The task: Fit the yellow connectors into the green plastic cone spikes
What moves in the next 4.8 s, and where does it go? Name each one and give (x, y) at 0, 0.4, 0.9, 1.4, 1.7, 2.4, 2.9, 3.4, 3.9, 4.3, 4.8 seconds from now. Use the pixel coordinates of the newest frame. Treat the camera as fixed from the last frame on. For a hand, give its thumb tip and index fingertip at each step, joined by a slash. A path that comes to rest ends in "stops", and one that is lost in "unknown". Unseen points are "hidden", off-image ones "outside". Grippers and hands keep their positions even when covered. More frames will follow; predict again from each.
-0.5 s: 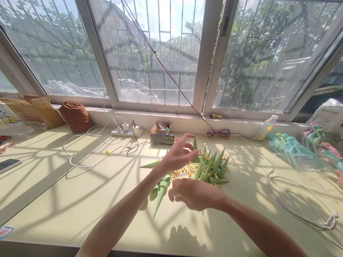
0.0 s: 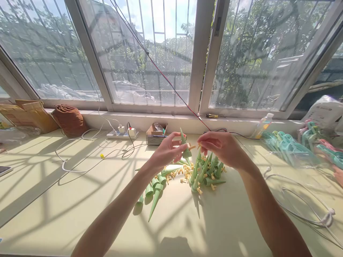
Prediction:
left hand: (193, 145)/(187, 140) (190, 145)/(187, 139) (191, 145)/(187, 138) (193, 147)/(188, 139) (194, 147)/(188, 144) stops
right hand: (200, 143)/(198, 145) (200, 140)/(200, 142) (197, 145)/(196, 145) (195, 147)/(194, 146) (195, 146)/(195, 148) (196, 147)/(198, 152) (196, 146)/(200, 154) (198, 149)/(200, 154) (197, 149)/(201, 156) (196, 151)/(199, 155) (197, 151)/(198, 151)

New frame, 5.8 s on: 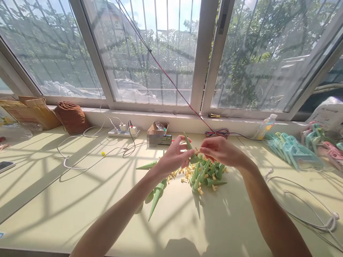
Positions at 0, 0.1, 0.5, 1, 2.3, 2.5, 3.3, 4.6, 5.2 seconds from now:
green plastic cone spike: (191, 149) (191, 149) (190, 148) (189, 148) (186, 146) (186, 146) (187, 144) hidden (189, 156)
small yellow connector: (197, 151) (198, 152) (197, 148) (196, 150) (193, 149) (193, 149) (192, 149) (190, 145) (173, 140)
left hand: (199, 150)/(192, 145) (199, 151)/(192, 145) (199, 148)/(190, 143) (199, 148)/(190, 143) (195, 146)/(188, 140) (196, 147)/(188, 140) (193, 149)/(190, 140) (194, 154)/(194, 154) (175, 143)/(175, 143)
right hand: (199, 150)/(203, 157) (198, 149)/(206, 159) (198, 150)/(199, 150) (198, 147)/(204, 156) (194, 150)/(196, 152) (194, 149)/(197, 153) (192, 148)/(199, 156) (191, 145)/(194, 149) (194, 141)/(195, 144)

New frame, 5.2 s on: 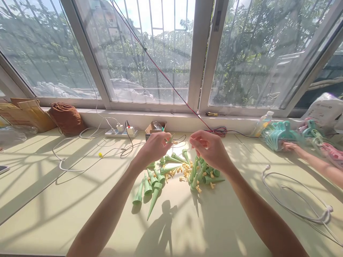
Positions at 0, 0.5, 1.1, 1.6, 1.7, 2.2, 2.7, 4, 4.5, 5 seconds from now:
small yellow connector: (170, 140) (159, 145) hidden hidden hidden hidden hidden hidden hidden hidden
green plastic cone spike: (169, 170) (169, 170) (169, 170) (169, 170) (169, 170) (169, 170) (174, 167) (174, 141) (175, 141) (177, 142)
left hand: (172, 143)/(172, 143) (157, 146)/(156, 147) (156, 153)/(156, 155) (156, 157)/(157, 157) (157, 158)/(157, 158) (160, 149)/(159, 147) (168, 169)/(171, 167) (178, 142)/(174, 142) (186, 141)/(178, 143) (183, 139)/(181, 143)
right hand: (190, 140)/(191, 143) (187, 144)/(187, 148) (185, 147)/(187, 152) (185, 148)/(187, 152) (185, 148)/(187, 153) (185, 148)/(187, 153) (185, 148)/(187, 153) (184, 149)/(185, 154) (182, 153)/(184, 148) (188, 143)/(187, 149)

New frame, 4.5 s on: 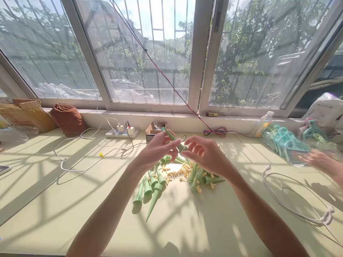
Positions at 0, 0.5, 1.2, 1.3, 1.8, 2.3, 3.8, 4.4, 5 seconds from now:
green plastic cone spike: (175, 141) (176, 142) hidden hidden hidden hidden (187, 140) (181, 143) (184, 143)
small yellow connector: hidden hidden hidden hidden hidden (168, 176) (193, 144) (192, 145) (191, 147)
left hand: (186, 142)/(178, 143) (183, 139)/(181, 143) (180, 134)/(177, 139) (179, 134)/(176, 139) (179, 134)/(175, 139) (180, 135)/(177, 140) (190, 142)/(186, 146) (190, 143)/(185, 145) (190, 146)/(185, 147)
right hand: (182, 153)/(184, 148) (188, 144)/(187, 150) (172, 173)/(172, 177) (169, 180)/(171, 184) (178, 182)/(172, 186) (181, 186)/(174, 189) (199, 144)/(193, 146) (195, 146)/(193, 150) (195, 147)/(193, 153)

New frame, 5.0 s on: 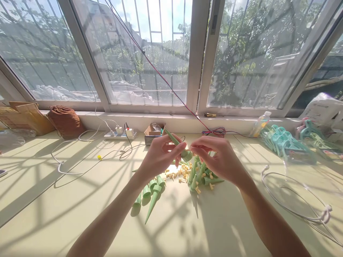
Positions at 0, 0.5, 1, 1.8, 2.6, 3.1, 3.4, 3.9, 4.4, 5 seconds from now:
green plastic cone spike: (179, 146) (179, 147) (178, 153) (178, 155) (179, 160) stops
small yellow connector: (189, 148) (187, 148) (185, 154) (185, 157) (185, 164) (185, 163) (184, 162) (183, 163) (183, 162) (182, 160)
left hand: (188, 147)/(184, 149) (188, 148)/(184, 149) (187, 153)/(184, 154) (185, 158)/(181, 158) (188, 164)/(181, 163) (188, 168)/(182, 165) (186, 164)/(181, 165) (183, 164)/(182, 167) (183, 166)/(180, 166) (183, 164)/(180, 164)
right hand: (192, 148)/(191, 154) (190, 147)/(189, 154) (186, 152)/(189, 160) (186, 164)/(188, 165) (186, 164)/(196, 172) (187, 161)/(198, 171) (185, 162)/(196, 171) (186, 164)/(191, 173) (186, 162)/(192, 171) (186, 162)/(185, 164)

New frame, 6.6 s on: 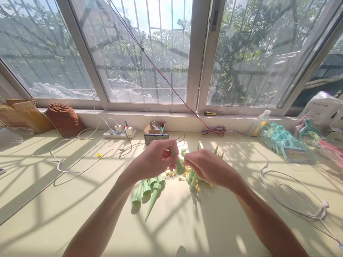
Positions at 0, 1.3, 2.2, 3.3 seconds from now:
right hand: (187, 163)/(195, 170) (190, 158)/(193, 167) (188, 167)/(188, 168) (186, 159)/(195, 167)

